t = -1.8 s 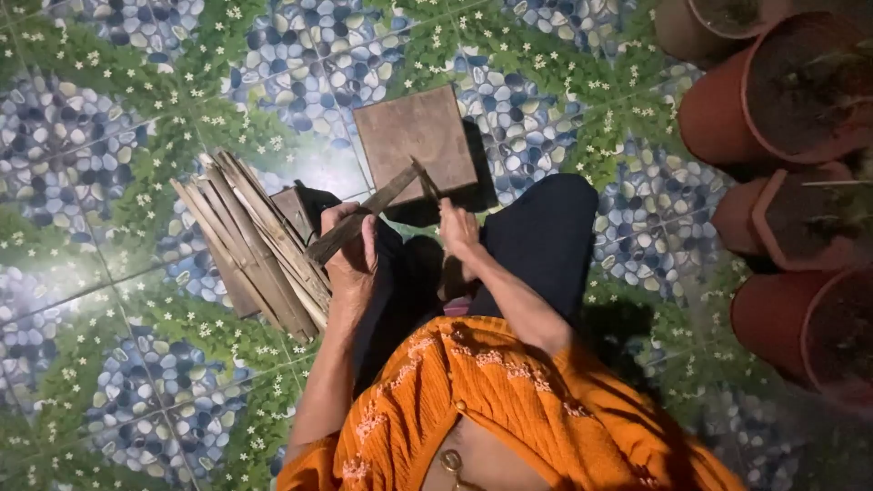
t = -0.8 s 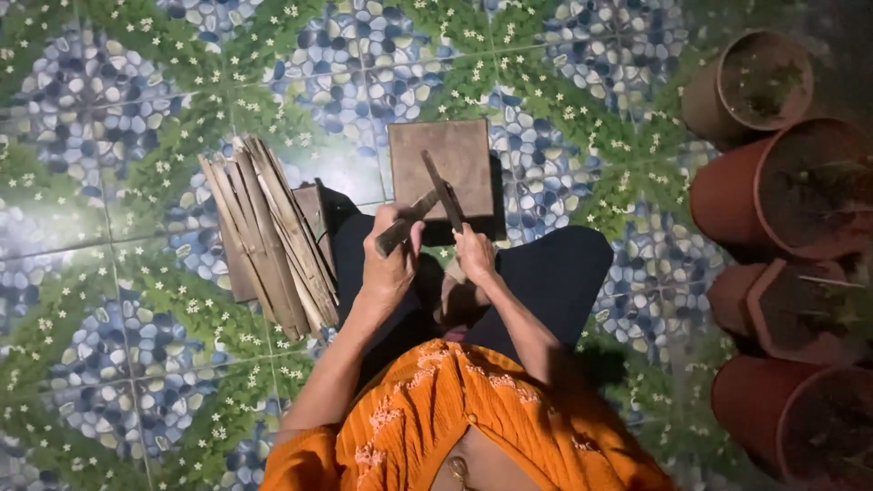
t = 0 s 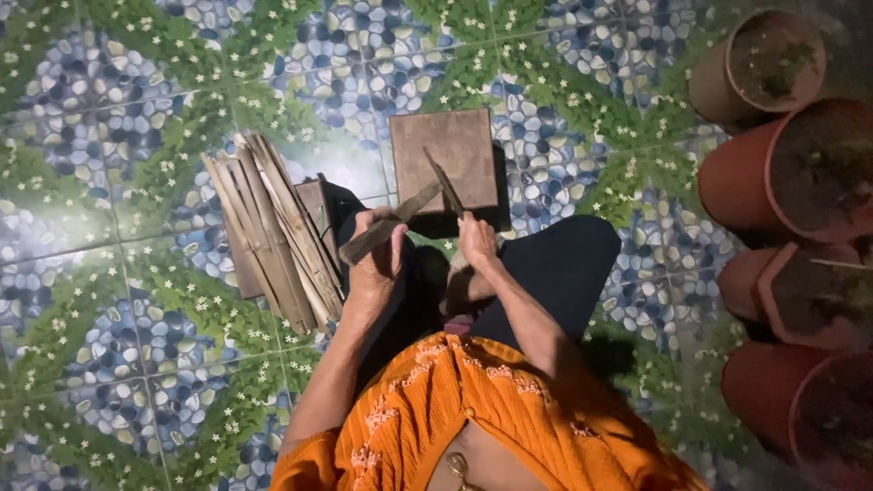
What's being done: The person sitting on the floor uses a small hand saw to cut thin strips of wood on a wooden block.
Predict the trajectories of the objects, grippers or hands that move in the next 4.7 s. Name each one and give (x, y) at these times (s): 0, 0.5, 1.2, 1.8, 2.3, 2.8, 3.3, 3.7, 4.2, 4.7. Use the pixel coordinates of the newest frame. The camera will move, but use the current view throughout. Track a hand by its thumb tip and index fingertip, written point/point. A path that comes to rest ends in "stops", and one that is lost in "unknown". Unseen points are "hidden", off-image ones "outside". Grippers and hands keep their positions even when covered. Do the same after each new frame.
small narrow hand saw: (449, 190) (441, 193) (442, 195) (442, 190) (439, 196) (443, 194) (432, 184) (436, 186) (428, 189) (429, 200)
right hand: (463, 221)/(463, 222) (456, 221)/(458, 219) (454, 230)/(456, 229) (453, 222)/(456, 221) (450, 224)/(447, 217) (457, 227)/(458, 224) (447, 216)/(450, 218) (450, 221)/(454, 215) (441, 224)/(444, 222) (438, 226)/(440, 226)

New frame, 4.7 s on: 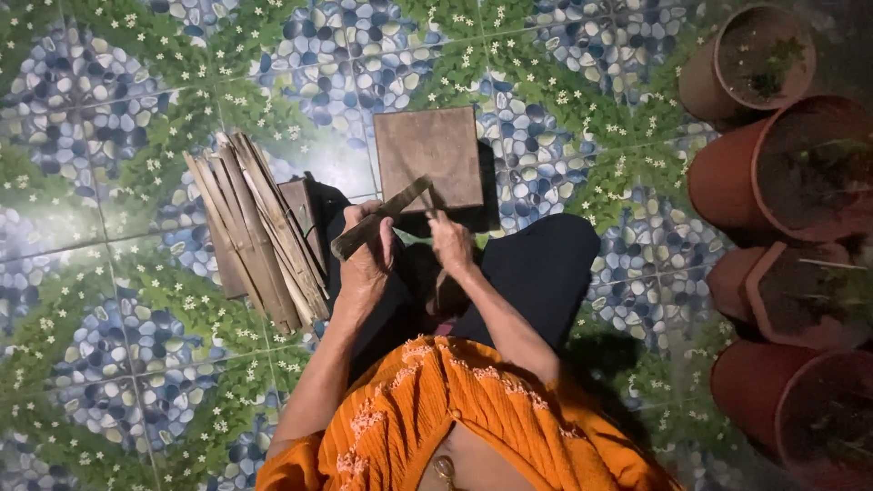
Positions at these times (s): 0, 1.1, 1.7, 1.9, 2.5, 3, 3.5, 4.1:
small narrow hand saw: (424, 195) (429, 183) (420, 189) (441, 197) (442, 187) (447, 180) (447, 195) (454, 145)
long flat wood strip: (379, 218) (367, 217) (377, 207) (378, 208) (393, 207) (412, 218) (472, 246) (513, 185)
left hand: (392, 214)/(379, 204) (381, 210)/(366, 204) (385, 207)/(379, 201) (387, 204)/(379, 197) (404, 204)/(397, 196) (426, 214)/(417, 213) (393, 282)/(373, 264) (344, 390)/(339, 386)
right hand: (432, 221)/(434, 221) (441, 220)/(442, 218) (434, 225)/(431, 219) (451, 231)/(451, 229) (448, 226)/(450, 224) (430, 227)/(445, 227) (452, 215)/(459, 207) (471, 185)/(478, 193)

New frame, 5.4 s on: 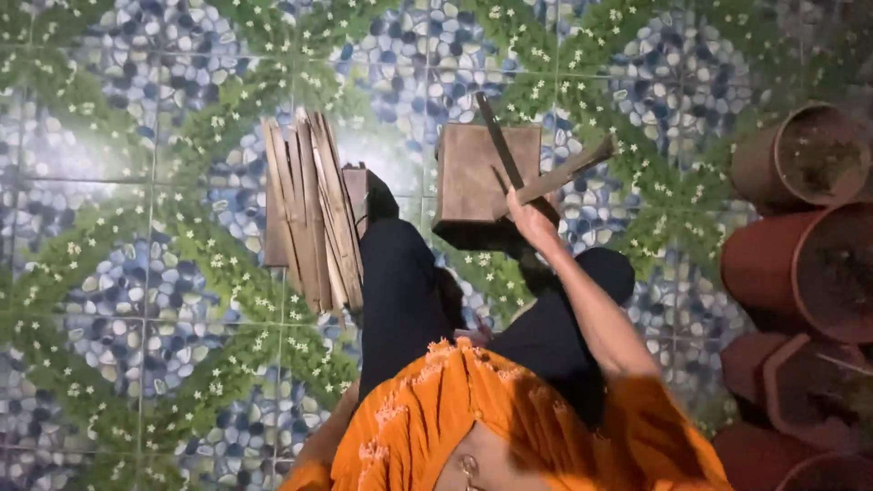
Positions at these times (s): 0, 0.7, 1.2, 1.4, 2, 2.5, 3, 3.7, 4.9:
small narrow hand saw: (505, 153) (477, 192) (479, 192) (512, 188) (479, 219) stops
long flat wood strip: (557, 179) (494, 231) (477, 218) (439, 216) (426, 220) stops
left hand: (352, 362)/(351, 361) (486, 258)/(456, 209) (477, 229)/(488, 219) (462, 219)/(452, 211) (446, 224)/(436, 213) (458, 233)/(444, 214) (459, 229)/(444, 208) (463, 225)/(445, 215) (456, 226)/(441, 216)
right hand: (517, 204)/(508, 190) (486, 218)/(496, 216) (489, 230)/(498, 212) (508, 227)/(518, 224) (487, 259)/(489, 248) (484, 253)/(486, 244) (481, 252)/(486, 244) (483, 258)/(485, 251) (479, 259)/(483, 253)

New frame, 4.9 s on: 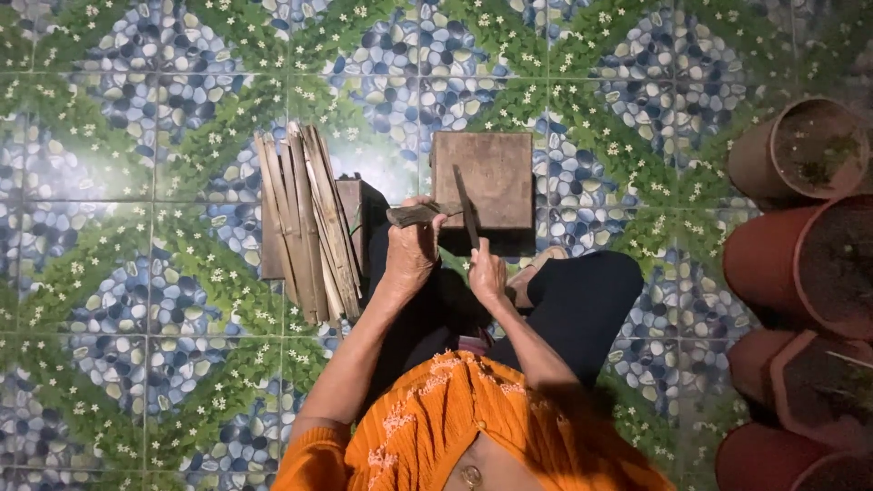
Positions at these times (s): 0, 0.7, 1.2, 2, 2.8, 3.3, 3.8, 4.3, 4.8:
small narrow hand saw: (468, 211) (463, 214) (450, 215) (470, 214) (463, 220) (436, 216) (459, 216) (440, 213) (441, 227)
long flat wood strip: (423, 213) (420, 220) (422, 225) (424, 226) (415, 225) (416, 225) (413, 223) (416, 224) (408, 229)
left hand: (448, 218)/(433, 208) (441, 220)/(432, 217) (439, 227)/(429, 215) (439, 230)/(431, 209) (431, 227)/(424, 206) (422, 224)/(424, 213) (419, 220)/(419, 213) (425, 223)/(423, 212) (421, 224)/(415, 210)
right hand: (475, 251)/(478, 246) (478, 253)/(479, 244) (468, 251)/(468, 239) (482, 251)/(484, 239) (472, 251)/(472, 238) (462, 246)/(458, 231) (481, 259)/(481, 241) (469, 251)/(464, 234) (462, 261)/(459, 241)

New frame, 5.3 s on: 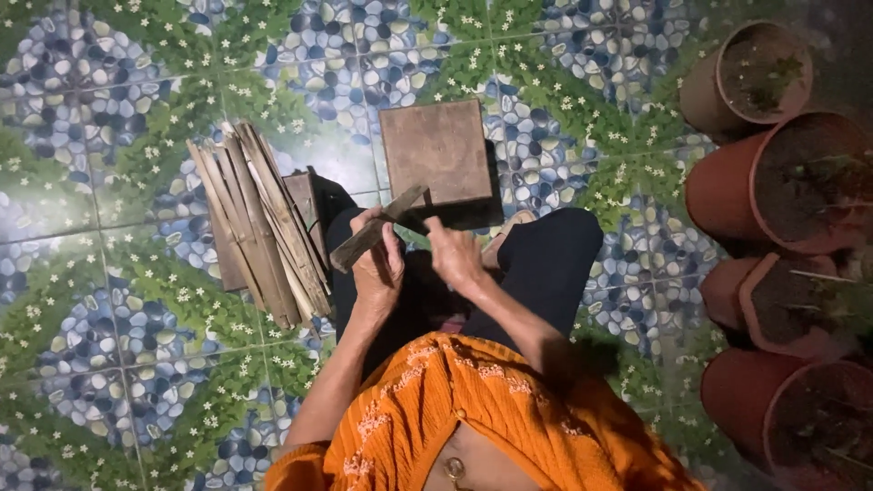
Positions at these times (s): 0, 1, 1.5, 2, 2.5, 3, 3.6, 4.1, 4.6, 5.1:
small narrow hand saw: (406, 213) (410, 201) (407, 202) (432, 187) (429, 178) (476, 168) (435, 191) (414, 195) (422, 191) (425, 190)
long flat wood strip: (378, 226) (380, 231) (374, 237) (357, 241) (362, 239) (393, 244) stops
left hand: (391, 223)/(381, 208) (397, 217)/(390, 214) (383, 220)/(387, 220) (366, 225)/(380, 216) (360, 233)/(373, 227) (408, 237)/(413, 224) (410, 237)/(412, 223) (405, 232)/(405, 219) stops
right hand: (433, 237)/(428, 224) (437, 239)/(434, 227) (434, 238)/(431, 226) (441, 220)/(441, 203) (447, 212)/(445, 198) (481, 205)/(483, 190) (468, 234)/(464, 221) (451, 235)/(445, 219) (456, 234)/(451, 224) (453, 219)/(460, 239)

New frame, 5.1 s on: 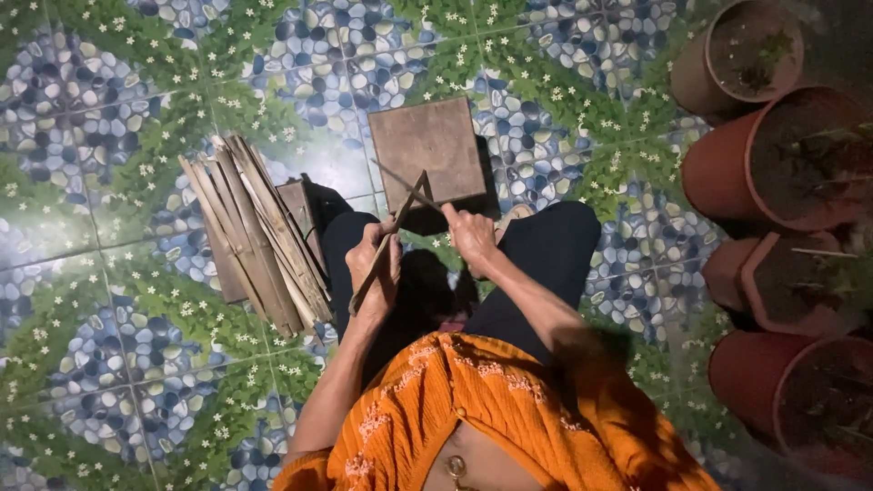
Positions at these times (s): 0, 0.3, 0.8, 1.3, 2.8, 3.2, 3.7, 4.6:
small narrow hand saw: (416, 192) (419, 186) (422, 185) (421, 183) (418, 187) (456, 152) (419, 176) (429, 191)
long flat wood strip: (386, 243) (385, 245) (383, 246) (384, 247) (376, 263) (375, 267) (381, 265) (389, 268)
left hand: (394, 236)/(396, 226) (393, 237)/(394, 230) (393, 241)/(393, 233) (392, 242)/(391, 225) (371, 265)/(392, 257) (375, 266)/(388, 256) (379, 262)/(393, 256) (394, 263)/(410, 262)
right hand: (445, 219)/(453, 239) (457, 219)/(452, 209) (450, 202)/(456, 242) (446, 214)/(453, 221) (466, 209)/(452, 194) (484, 183)/(476, 173) (467, 204)/(460, 196) (468, 219)/(459, 208)

